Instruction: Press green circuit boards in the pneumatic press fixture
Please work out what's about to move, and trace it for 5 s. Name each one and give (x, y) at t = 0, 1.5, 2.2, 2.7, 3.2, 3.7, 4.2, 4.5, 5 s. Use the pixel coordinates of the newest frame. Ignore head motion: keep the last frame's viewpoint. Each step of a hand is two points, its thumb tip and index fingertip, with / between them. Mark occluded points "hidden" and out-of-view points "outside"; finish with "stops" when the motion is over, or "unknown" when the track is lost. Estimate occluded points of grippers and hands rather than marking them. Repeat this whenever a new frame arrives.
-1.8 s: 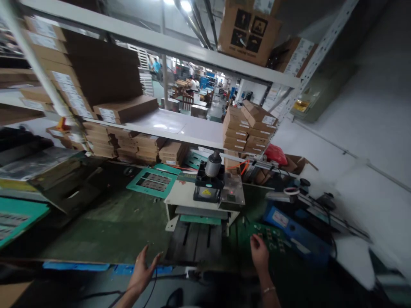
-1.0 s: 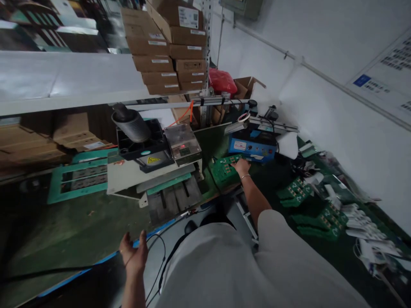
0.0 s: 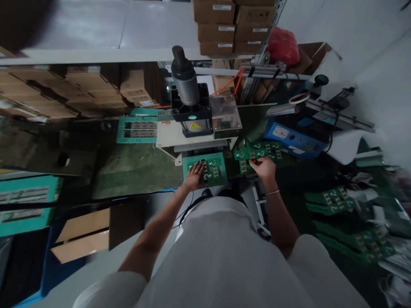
green circuit board: (205, 170) (152, 181) stops
green circuit board: (250, 158) (200, 169) (201, 170) (203, 163) (203, 163) hidden hidden hidden hidden
green circuit board: (268, 152) (268, 152) (268, 152) (268, 152) (268, 152) (263, 149) (264, 148) (257, 150) (240, 156)
left hand: (205, 184)/(203, 165) (167, 177)/(156, 168) (195, 182)/(192, 164) (194, 181)/(178, 167) (193, 176)/(174, 169) (182, 173)/(167, 167) (180, 173)/(167, 167) (184, 169)/(172, 162) (191, 170)/(185, 157)
right hand: (251, 162)/(255, 163) (203, 171)/(210, 171) (213, 178)/(215, 161) (228, 147)/(230, 147) unknown

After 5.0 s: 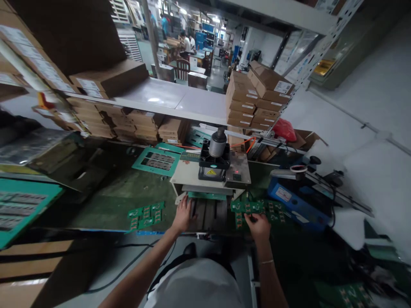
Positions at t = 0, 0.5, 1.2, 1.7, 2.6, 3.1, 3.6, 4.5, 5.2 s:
green circuit board: hidden (208, 213) (196, 212) (148, 215) stops
green circuit board: (248, 210) (248, 217) (245, 220) (208, 216) (208, 217) (208, 216) (208, 216) hidden hidden
green circuit board: (275, 210) (275, 210) (275, 210) (275, 210) (275, 210) (275, 210) (275, 210) (269, 208) (258, 208)
left hand: (194, 213)/(192, 198) (200, 228)/(203, 207) (189, 229)/(195, 201) (157, 219)/(155, 205) (193, 230)/(198, 208) (192, 229)/(191, 207) (192, 222)/(184, 203) (191, 217)/(185, 202) (191, 211)/(189, 198)
right hand: (247, 213)/(248, 218) (247, 219)/(250, 223) (243, 221)/(248, 228) (209, 221)/(214, 223) (215, 231)/(220, 211) (233, 198)/(238, 198) (239, 198)/(239, 196) (271, 209)/(275, 214) (258, 209)/(261, 213)

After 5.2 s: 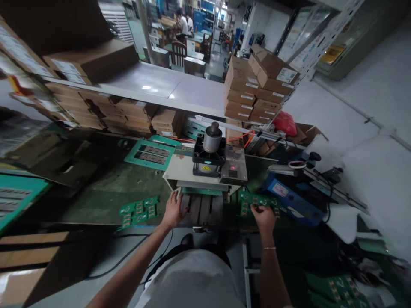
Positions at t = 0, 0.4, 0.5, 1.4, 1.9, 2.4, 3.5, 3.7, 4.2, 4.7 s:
green circuit board: hidden hidden hidden (202, 212) (158, 214) (142, 209) stops
green circuit board: (254, 204) (242, 206) (242, 207) (237, 213) (228, 214) (200, 211) (202, 213) (203, 208) (203, 208) hidden
green circuit board: (275, 208) (275, 208) (275, 208) (275, 208) (275, 208) (275, 208) (275, 208) (275, 208) (275, 208) (266, 201)
left hand: (185, 206)/(183, 193) (187, 207)/(187, 193) (188, 208)/(187, 194) (195, 228)/(205, 206) (156, 227)/(161, 201) (144, 218)/(146, 199) (187, 225)/(188, 203) (185, 224)/(185, 202) (188, 215)/(180, 196) (183, 208)/(172, 193)
right hand: (253, 205)/(256, 209) (240, 206)/(244, 212) (239, 207)/(243, 212) (234, 213)/(238, 220) (229, 214)/(234, 220) (200, 214)/(207, 214) (228, 195)/(232, 194) (230, 190)/(230, 192) (239, 195)/(239, 193) (267, 205)/(271, 209)

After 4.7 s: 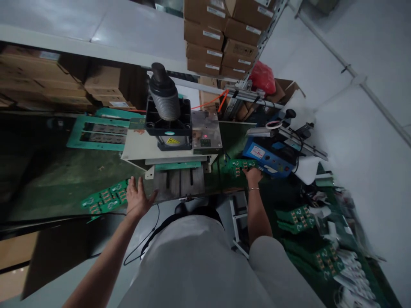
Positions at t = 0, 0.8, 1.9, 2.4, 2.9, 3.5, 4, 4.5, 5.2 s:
green circuit board: hidden hidden (183, 188) (132, 192) (108, 199) stops
green circuit board: (243, 167) (236, 168) (218, 187) (209, 187) (179, 188) (179, 188) (178, 187) (178, 187) hidden
left hand: (156, 189)/(140, 177) (151, 183)/(140, 174) (178, 201)/(184, 181) (137, 204)/(135, 180) (121, 200)/(109, 188) (168, 202)/(169, 183) (165, 202)/(161, 182) (162, 197)/(155, 178) (157, 193)/(146, 177)
right hand: (244, 171)/(248, 173) (239, 172)/(243, 173) (218, 190)/(223, 190) (210, 190)/(214, 191) (180, 191)/(187, 189) (190, 198)/(194, 179) (207, 164)/(210, 163) (213, 164)/(214, 162) (243, 170)/(246, 171)

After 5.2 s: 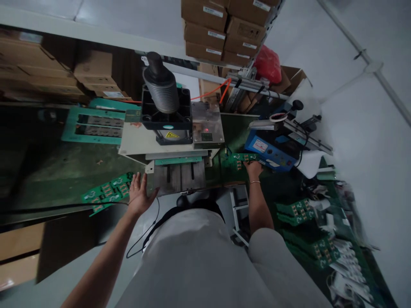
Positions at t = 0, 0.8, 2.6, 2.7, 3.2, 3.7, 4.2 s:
green circuit board: (243, 161) (228, 170) (191, 180) (182, 181) stops
left hand: (157, 187)/(145, 171) (167, 177)/(162, 165) (118, 198)/(107, 183) (116, 197)/(105, 182) (169, 196)/(168, 176) (167, 195)/(166, 176) (163, 194)/(162, 175)
right hand: (244, 163)/(247, 165) (227, 174)/(232, 175) (190, 185)/(197, 186) (184, 185)/(191, 185) (182, 185)/(191, 178) (196, 178)/(201, 167) (209, 155)/(209, 155)

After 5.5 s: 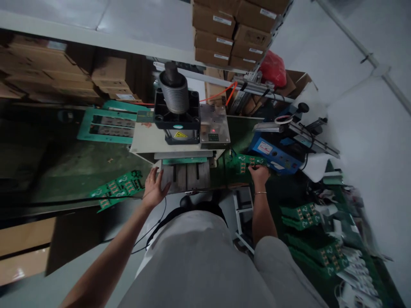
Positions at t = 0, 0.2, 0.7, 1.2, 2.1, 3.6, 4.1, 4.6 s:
green circuit board: hidden hidden hidden (189, 171) (118, 190) (114, 192) stops
green circuit board: (249, 163) (245, 166) (232, 175) (226, 177) (190, 181) (182, 186) (182, 179) hidden
left hand: (169, 182)/(162, 166) (173, 178)/(168, 163) (179, 172)/(175, 163) (185, 182)/(188, 168) (123, 198)/(113, 182) (170, 197)/(170, 179) (167, 190)/(161, 172) (162, 182)/(150, 170)
right hand: (250, 166)/(254, 168) (245, 172)/(248, 173) (230, 179)/(235, 180) (225, 181)/(229, 182) (192, 186)/(197, 186) unknown

